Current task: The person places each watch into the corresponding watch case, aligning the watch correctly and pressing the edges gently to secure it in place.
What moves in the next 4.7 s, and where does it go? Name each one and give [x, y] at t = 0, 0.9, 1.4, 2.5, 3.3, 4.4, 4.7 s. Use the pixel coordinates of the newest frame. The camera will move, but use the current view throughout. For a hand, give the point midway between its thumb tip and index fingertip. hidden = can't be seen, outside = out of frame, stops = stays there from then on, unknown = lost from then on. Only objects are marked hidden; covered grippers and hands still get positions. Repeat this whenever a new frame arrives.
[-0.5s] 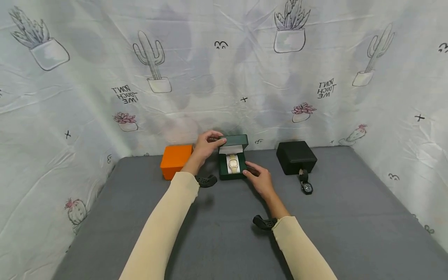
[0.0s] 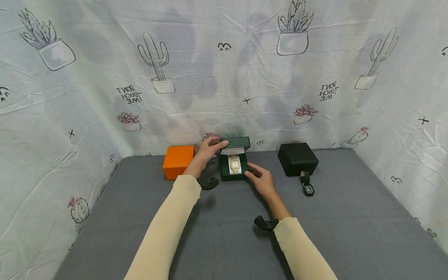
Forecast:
left hand: [222, 140] [220, 147] [222, 153] [222, 159] [240, 151] [267, 153] [270, 154]
right hand: [244, 168] [245, 166] [244, 167] [243, 170] [261, 163] [302, 159] [309, 162]

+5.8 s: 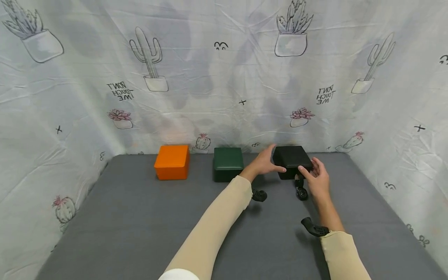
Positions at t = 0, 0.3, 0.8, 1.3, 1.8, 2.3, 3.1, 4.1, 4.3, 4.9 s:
left hand: [280, 156] [283, 157] [283, 157] [284, 159] [284, 159] [284, 158] [285, 156] [284, 147] [283, 144] [281, 139]

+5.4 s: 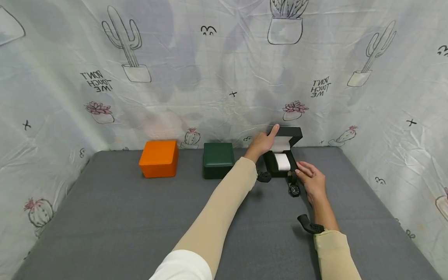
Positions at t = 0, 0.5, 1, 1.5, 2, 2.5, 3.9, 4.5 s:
left hand: [274, 134] [269, 134] [272, 131] [272, 134] [282, 160] [281, 163] [277, 163] [277, 162]

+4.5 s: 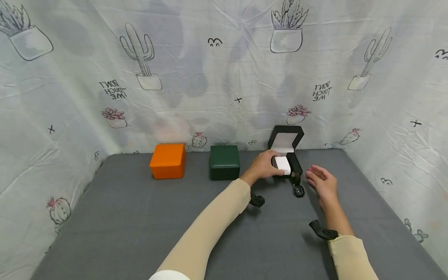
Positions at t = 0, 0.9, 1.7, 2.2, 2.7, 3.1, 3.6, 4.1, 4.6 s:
black wristwatch: [298, 190] [297, 191] [298, 166] [291, 154] [294, 156] [296, 155] [293, 158] [289, 161] [281, 164]
white watch cushion: [282, 165] [282, 165] [282, 166] [282, 166] [281, 166] [277, 164] [274, 159] [278, 166] [273, 168]
left hand: [281, 164] [281, 163] [281, 164] [281, 165] [281, 165] [277, 165] [275, 160] [278, 165] [272, 167]
right hand: [309, 170] [298, 190] [300, 166] [294, 154] [298, 153] [301, 152] [296, 154] [290, 156] [281, 159]

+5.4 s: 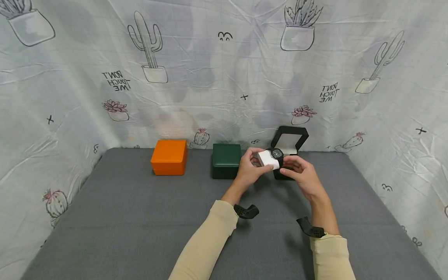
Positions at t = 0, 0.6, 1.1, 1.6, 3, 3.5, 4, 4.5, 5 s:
right hand: [280, 166] [280, 163] [278, 162] [278, 158] [278, 158] [278, 157] [277, 159] stops

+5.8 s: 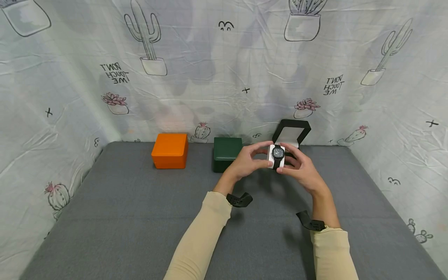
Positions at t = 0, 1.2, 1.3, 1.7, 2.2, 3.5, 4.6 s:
black wristwatch: [278, 153] [279, 154] [279, 154] [283, 152] [287, 149] [294, 153] [293, 155]
white watch cushion: [277, 156] [277, 158] [277, 158] [283, 156] [286, 153] [292, 157] [292, 159]
left hand: [272, 153] [272, 158] [272, 158] [278, 155] [282, 152] [289, 156] [288, 149]
right hand: [278, 157] [300, 155] [302, 156] [303, 163] stops

